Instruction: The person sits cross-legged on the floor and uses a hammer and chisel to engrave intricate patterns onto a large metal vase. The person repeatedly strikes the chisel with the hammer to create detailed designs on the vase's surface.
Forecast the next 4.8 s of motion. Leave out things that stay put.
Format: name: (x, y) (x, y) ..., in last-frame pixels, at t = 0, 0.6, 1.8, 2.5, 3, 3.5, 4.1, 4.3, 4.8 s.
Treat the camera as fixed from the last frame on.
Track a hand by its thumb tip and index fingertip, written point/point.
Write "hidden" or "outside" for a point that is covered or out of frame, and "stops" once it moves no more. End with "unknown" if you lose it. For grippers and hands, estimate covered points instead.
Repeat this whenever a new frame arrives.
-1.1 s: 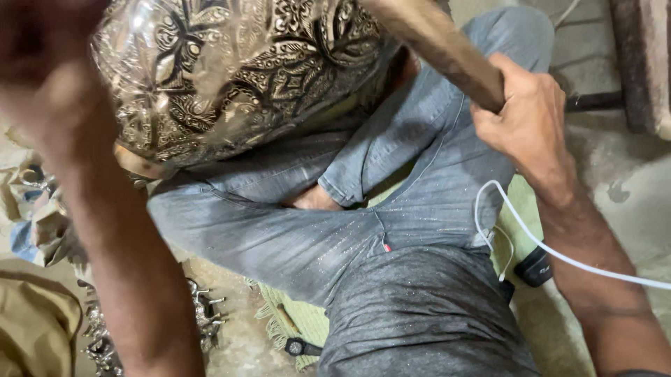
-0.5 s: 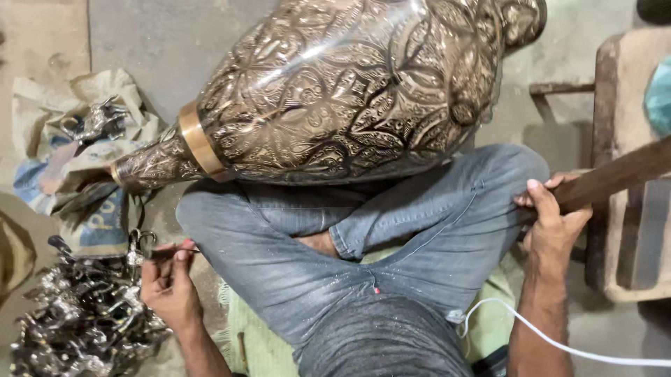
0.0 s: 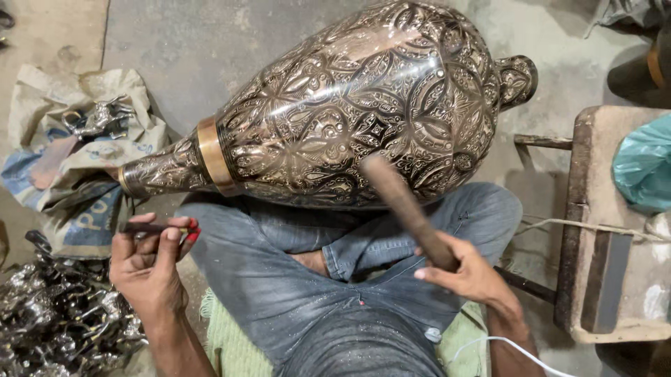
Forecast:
wooden mallet stick: (409, 213) (406, 225) (458, 91) (500, 63) (443, 95) (602, 75) (536, 98) (551, 103) (485, 104)
small metal chisel with red tip: (159, 228) (269, 131) (388, 116) (387, 112) (393, 115) (399, 117) (404, 118) (404, 120) (379, 108)
left hand: (169, 226)/(151, 215) (277, 139)/(265, 113) (374, 133)/(387, 98) (368, 129)/(383, 110) (374, 126)/(390, 105) (374, 130)/(393, 115) (386, 136)/(403, 110) (386, 136)/(407, 111) (372, 122)/(387, 94)
right hand: (422, 273)/(423, 250) (443, 274)/(442, 250) (529, 122)/(536, 103) (523, 117)/(519, 96) (519, 122)/(521, 105) (521, 122)/(527, 116) (557, 145)/(559, 123) (580, 162)/(579, 133) (550, 149)/(554, 127)

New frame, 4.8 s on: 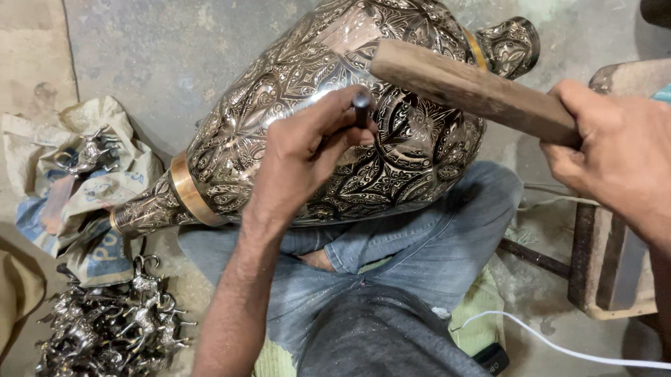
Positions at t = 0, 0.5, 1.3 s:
wooden mallet stick: (477, 92) (469, 34) (385, 61)
left hand: (354, 123)/(368, 93) (349, 131)/(361, 103) (354, 137)/(368, 117)
right hand: (548, 138)/(551, 114) (495, 100)/(504, 73) (505, 96)/(492, 72)

